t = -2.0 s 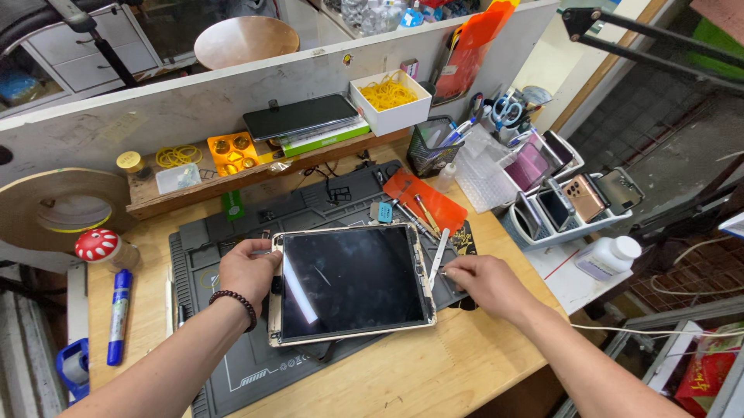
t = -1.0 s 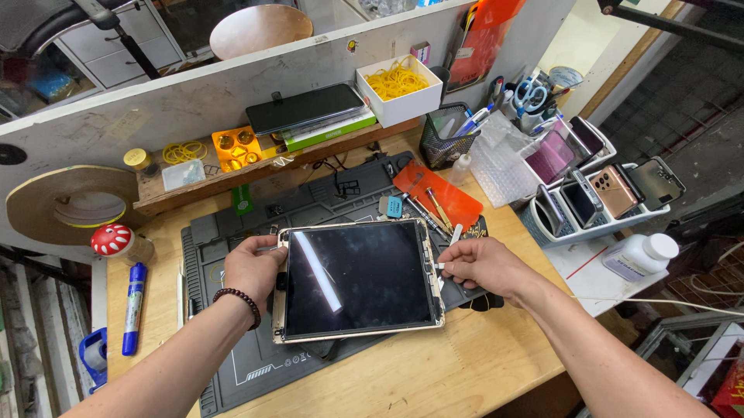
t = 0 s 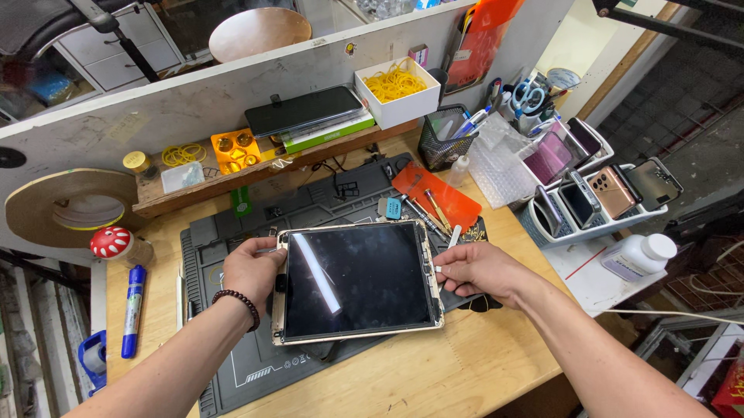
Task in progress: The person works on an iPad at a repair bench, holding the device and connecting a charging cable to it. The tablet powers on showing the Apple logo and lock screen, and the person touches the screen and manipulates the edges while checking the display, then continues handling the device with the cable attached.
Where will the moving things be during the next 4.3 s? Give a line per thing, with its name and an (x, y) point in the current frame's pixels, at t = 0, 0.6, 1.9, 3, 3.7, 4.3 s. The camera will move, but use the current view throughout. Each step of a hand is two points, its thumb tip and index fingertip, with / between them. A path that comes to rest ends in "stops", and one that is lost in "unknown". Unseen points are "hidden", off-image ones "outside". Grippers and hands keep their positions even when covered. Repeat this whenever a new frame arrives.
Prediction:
white charging cable: (622, 312) (637, 302) stops
left hand: (284, 251)/(282, 244) (285, 250)/(281, 241) (298, 248)/(292, 239) stops
right hand: (443, 270)/(435, 265) (440, 269)/(432, 255) (443, 251)/(441, 230) stops

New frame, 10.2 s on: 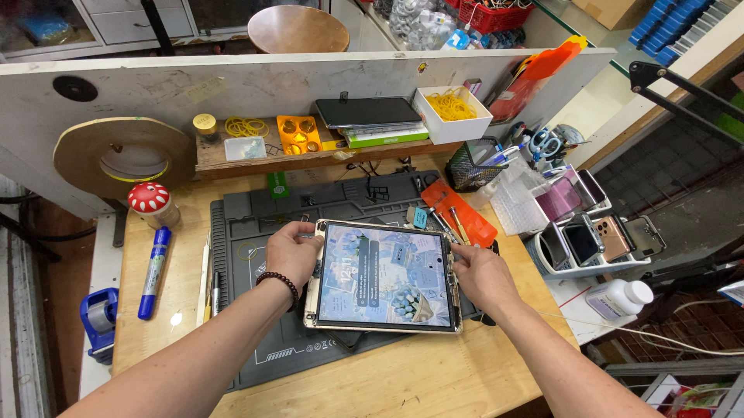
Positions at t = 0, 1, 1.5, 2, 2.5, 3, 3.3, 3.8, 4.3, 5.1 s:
left hand: (322, 240)/(317, 232) (322, 239)/(317, 233) (324, 241)/(318, 230) (324, 240)/(319, 225) (306, 235)/(309, 221) (323, 288)/(324, 276) (338, 284)/(329, 277) (329, 272)/(333, 279) (329, 276)/(326, 266) (313, 218)/(322, 230)
right hand: (457, 266)/(454, 246) (458, 266)/(456, 247) (449, 248)/(455, 230) (469, 259)/(467, 246) (449, 275)/(452, 264) (442, 272)/(449, 265) (441, 271)/(443, 270) (447, 267)/(447, 268) (448, 262)/(450, 256) (425, 255)/(419, 239)

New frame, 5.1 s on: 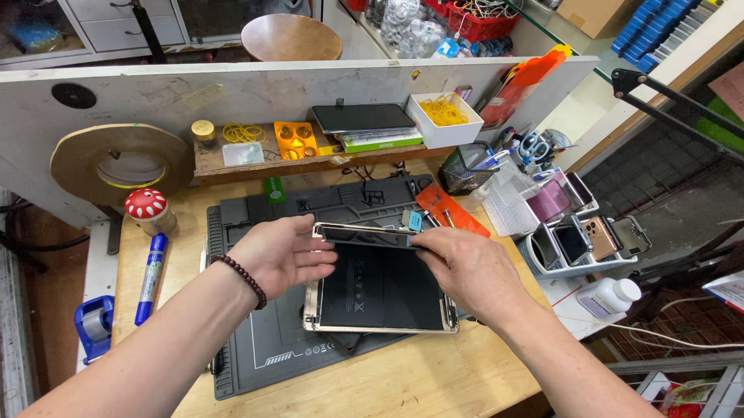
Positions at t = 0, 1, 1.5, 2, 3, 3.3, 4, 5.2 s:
left hand: (311, 223)/(319, 234) (328, 233)/(327, 238) (328, 234)/(325, 235) (340, 230)/(332, 235) (302, 240)/(320, 251) (311, 240)/(309, 230) (311, 246)/(309, 233) (315, 247)/(311, 232)
right hand: (422, 257)/(415, 241) (421, 235)/(419, 223) (420, 234)/(419, 222) (421, 232)/(416, 220) (408, 326)/(403, 292) (402, 338)/(398, 298) (430, 303)/(435, 286) (454, 314)/(451, 311)

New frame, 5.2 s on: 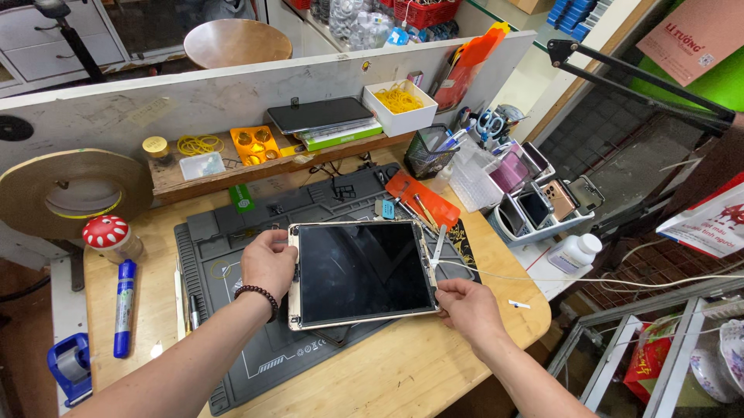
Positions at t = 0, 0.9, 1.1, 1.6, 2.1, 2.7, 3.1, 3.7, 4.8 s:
right hand: (438, 292)/(435, 290) (439, 295)/(438, 281) (446, 295)/(440, 284) (443, 298)/(442, 280) (447, 303)/(445, 278) (485, 292)/(474, 285) (439, 298)/(432, 297) (440, 303)/(432, 300) (438, 297)/(431, 292)

